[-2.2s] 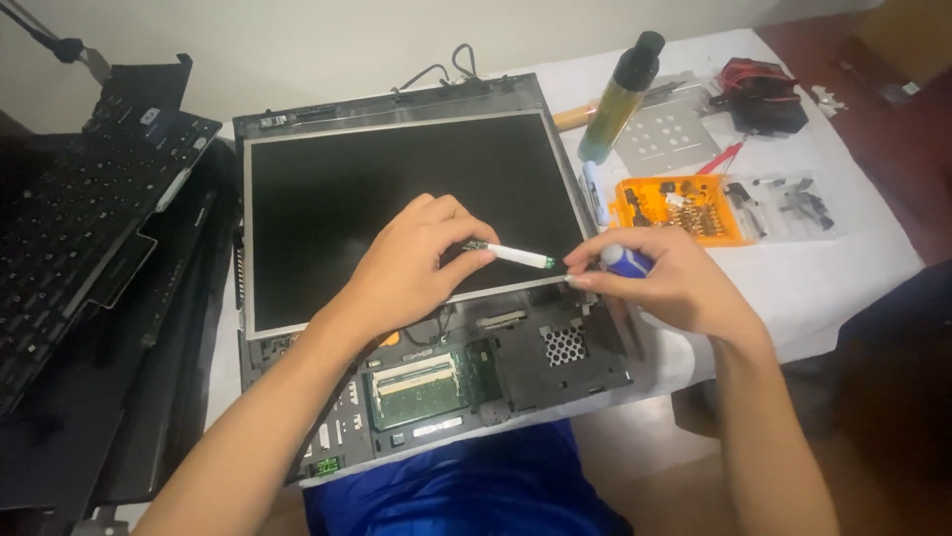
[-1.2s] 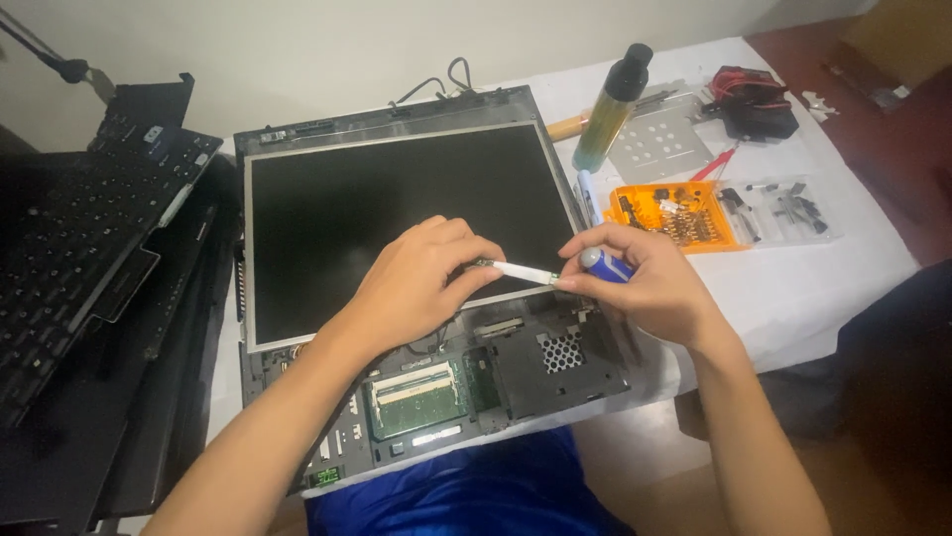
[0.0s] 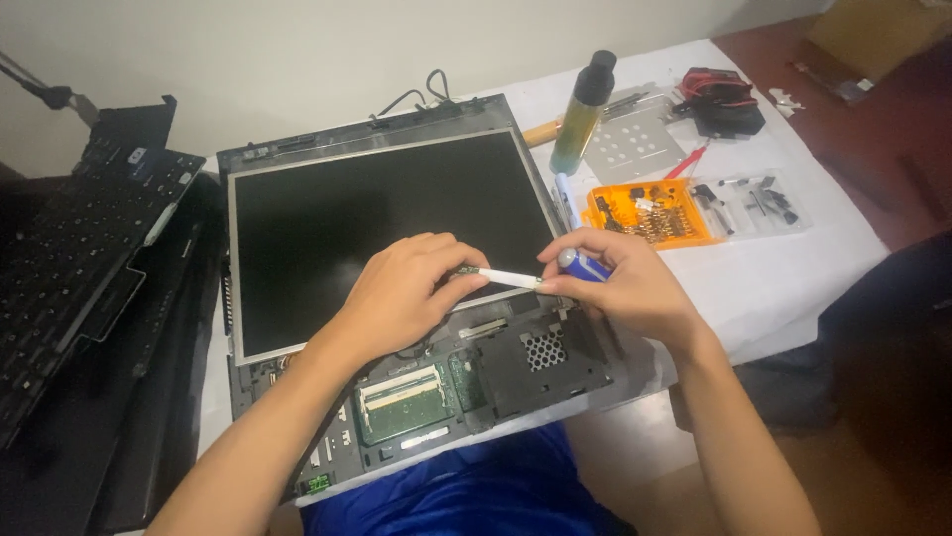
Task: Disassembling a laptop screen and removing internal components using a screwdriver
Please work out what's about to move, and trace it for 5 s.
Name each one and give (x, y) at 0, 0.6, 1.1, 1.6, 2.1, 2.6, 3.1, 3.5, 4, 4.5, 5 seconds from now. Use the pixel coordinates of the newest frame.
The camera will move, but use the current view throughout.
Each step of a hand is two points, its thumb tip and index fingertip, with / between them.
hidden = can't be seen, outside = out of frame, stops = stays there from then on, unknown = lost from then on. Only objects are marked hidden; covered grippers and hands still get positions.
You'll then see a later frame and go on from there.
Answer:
blue-handled screwdriver: (589, 271) (587, 270) (592, 270) (587, 268) (590, 270) (587, 279) (575, 293) (576, 299) (561, 304) (593, 300) (582, 282)
right hand: (541, 287)/(541, 261) (543, 285)/(538, 259) (548, 290)/(540, 264) (546, 288)/(539, 263) (549, 288)/(542, 262) (543, 291)/(541, 266) (548, 297)/(535, 279) (541, 300)/(533, 280) (542, 287)/(540, 274) (558, 287)/(546, 272) (534, 293)/(546, 282)

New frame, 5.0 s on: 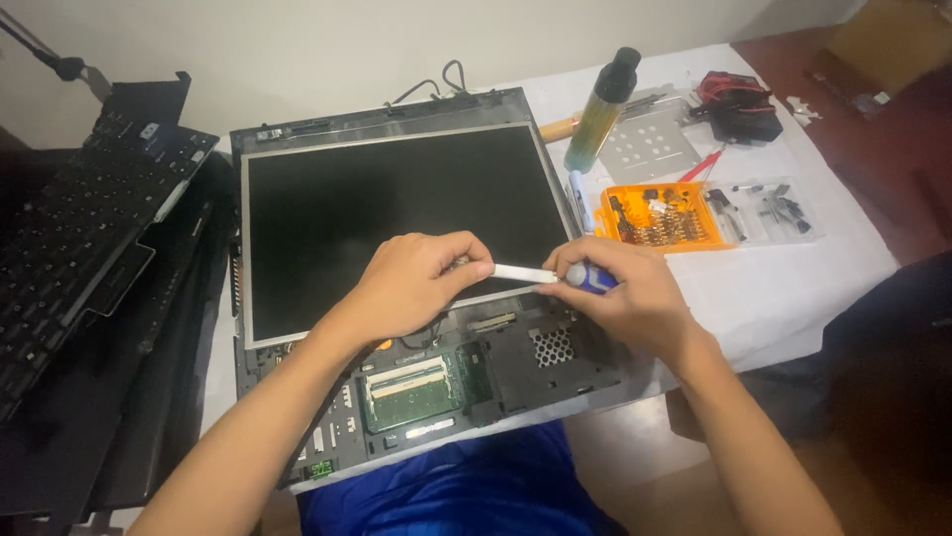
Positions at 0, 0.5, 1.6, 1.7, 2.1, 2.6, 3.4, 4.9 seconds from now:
blue-handled screwdriver: (595, 278) (593, 280) (572, 304) (584, 289) (616, 300) (620, 278) (616, 270) (601, 255)
right hand: (545, 287)/(558, 277) (549, 289)/(559, 282) (556, 278)/(553, 271) (572, 270)/(566, 275) (580, 282)/(572, 275) (573, 282)/(564, 282) (568, 279)/(558, 256) (560, 284)/(540, 263)

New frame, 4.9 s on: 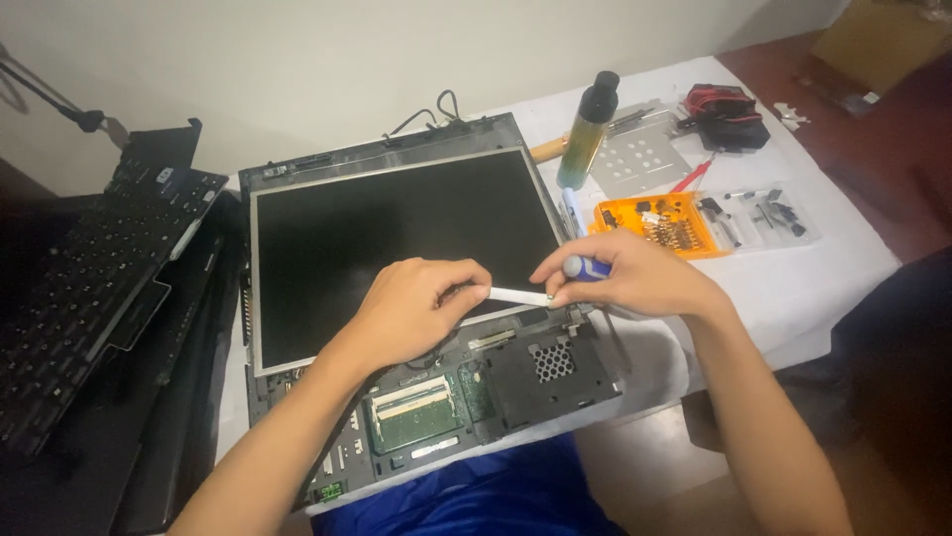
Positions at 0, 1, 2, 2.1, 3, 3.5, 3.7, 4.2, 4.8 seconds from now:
blue-handled screwdriver: (592, 271) (592, 275) (588, 299) (586, 301) (579, 296) (593, 305) (584, 316) (565, 310) (586, 301)
right hand: (553, 302)/(534, 281) (557, 296)/(543, 281) (548, 301)/(548, 297) (547, 306)/(548, 296) (544, 312)/(549, 306) (554, 310)/(548, 296) (548, 309)/(539, 285) (546, 297)/(552, 297) (547, 308)/(549, 296)

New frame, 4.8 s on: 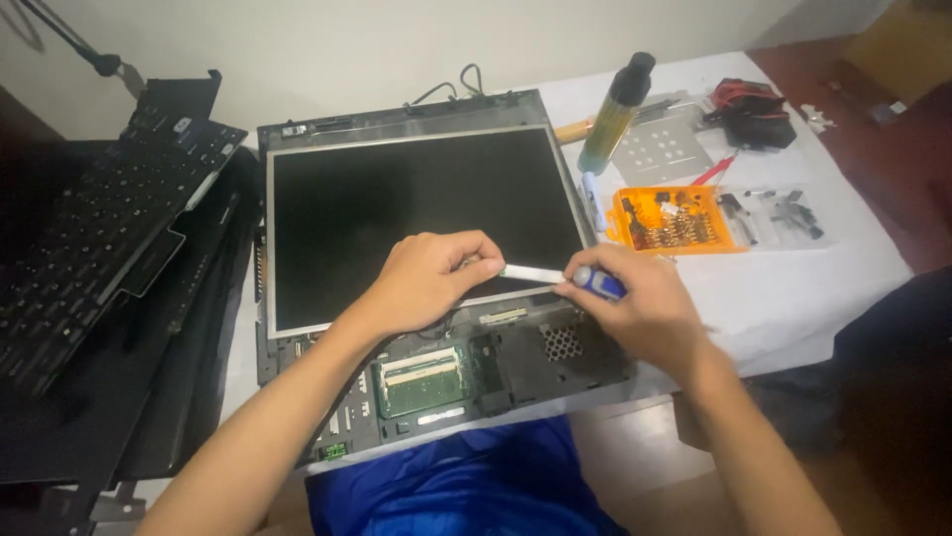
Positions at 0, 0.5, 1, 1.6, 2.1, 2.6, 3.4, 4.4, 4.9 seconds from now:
narrow green circuit board with white sleeve: (503, 270) (502, 272) (497, 272) (471, 250) (486, 226) (415, 249) stops
blue-handled screwdriver: (604, 284) (596, 283) (587, 285) (595, 288) (602, 281) (586, 188) (535, 174) (552, 189) (542, 165)
left hand: (495, 263)/(501, 274) (493, 265)/(501, 277) (493, 265)/(504, 268) (482, 259)/(488, 257) (466, 236)/(486, 228) (377, 240)/(389, 222) (297, 240)/(299, 221) unknown
right hand: (563, 289)/(567, 277) (566, 290)/(567, 281) (564, 290)/(562, 284) (574, 298)/(576, 292) (571, 287)/(559, 266) (538, 189)/(536, 213) (536, 88)/(537, 104) (573, 91)/(587, 141) (566, 90)/(515, 138)

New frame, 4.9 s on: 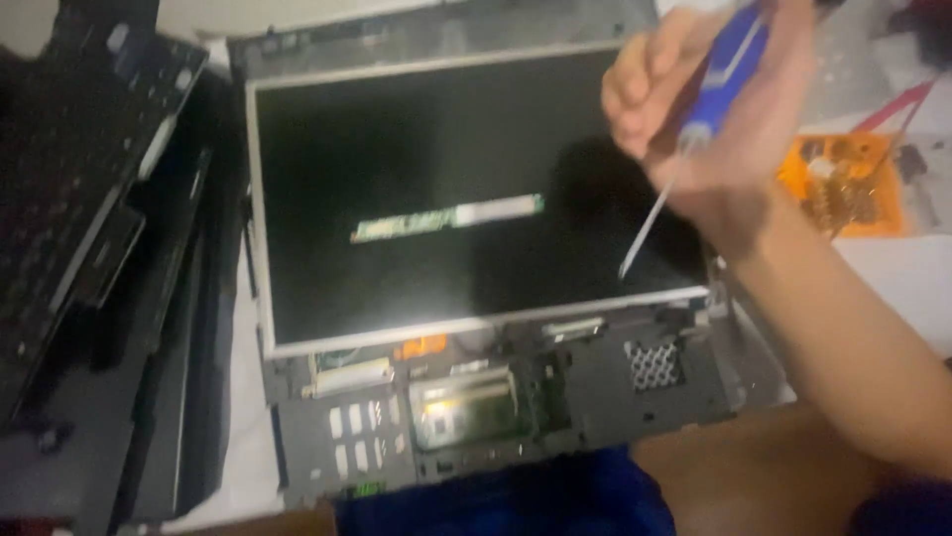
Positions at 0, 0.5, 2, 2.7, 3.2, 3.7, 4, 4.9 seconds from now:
narrow green circuit board with white sleeve: (448, 219) (448, 219) (442, 222) (448, 214) (448, 215) (425, 255) stops
blue-handled screwdriver: (695, 134) (672, 142) (855, 181) (881, 153) (890, 135) (839, 165) (801, 123) hidden
right hand: outside/(656, 82) outside/(627, 85) (887, 210)/(764, 157) (862, 164)/(853, 178) (832, 139)/(904, 183) (753, 187)/(723, 176) (695, 177)/(669, 153) (781, 181)/(745, 157)

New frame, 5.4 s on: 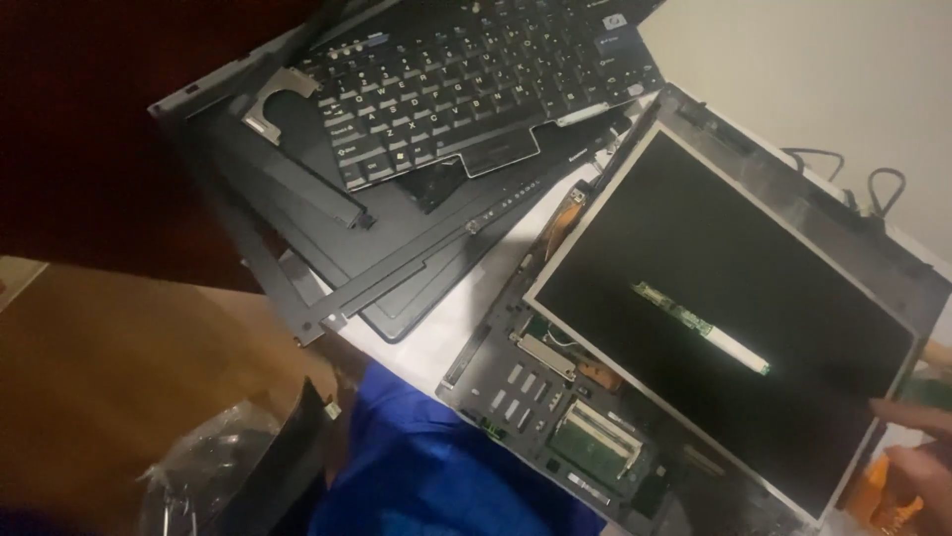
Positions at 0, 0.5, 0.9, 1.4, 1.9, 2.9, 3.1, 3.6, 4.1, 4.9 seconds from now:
narrow green circuit board with white sleeve: (702, 328) (698, 329) (697, 321) (694, 302) (680, 259) (522, 262) (533, 268) (513, 238) (522, 246) (696, 297)
blue-handled screwdriver: hidden (852, 393) (817, 382) (811, 367) outside (725, 285) (673, 295) (632, 295) (683, 316) (764, 349)
right hand: (890, 441)/(871, 408) (773, 387)/(787, 340) (759, 371)/(754, 355) (763, 355)/(763, 337) (893, 330)/(852, 321) (661, 282)/(661, 266) (619, 307)/(618, 287) (595, 321)/(583, 289) (639, 331)/(627, 300) (712, 369)/(707, 321)

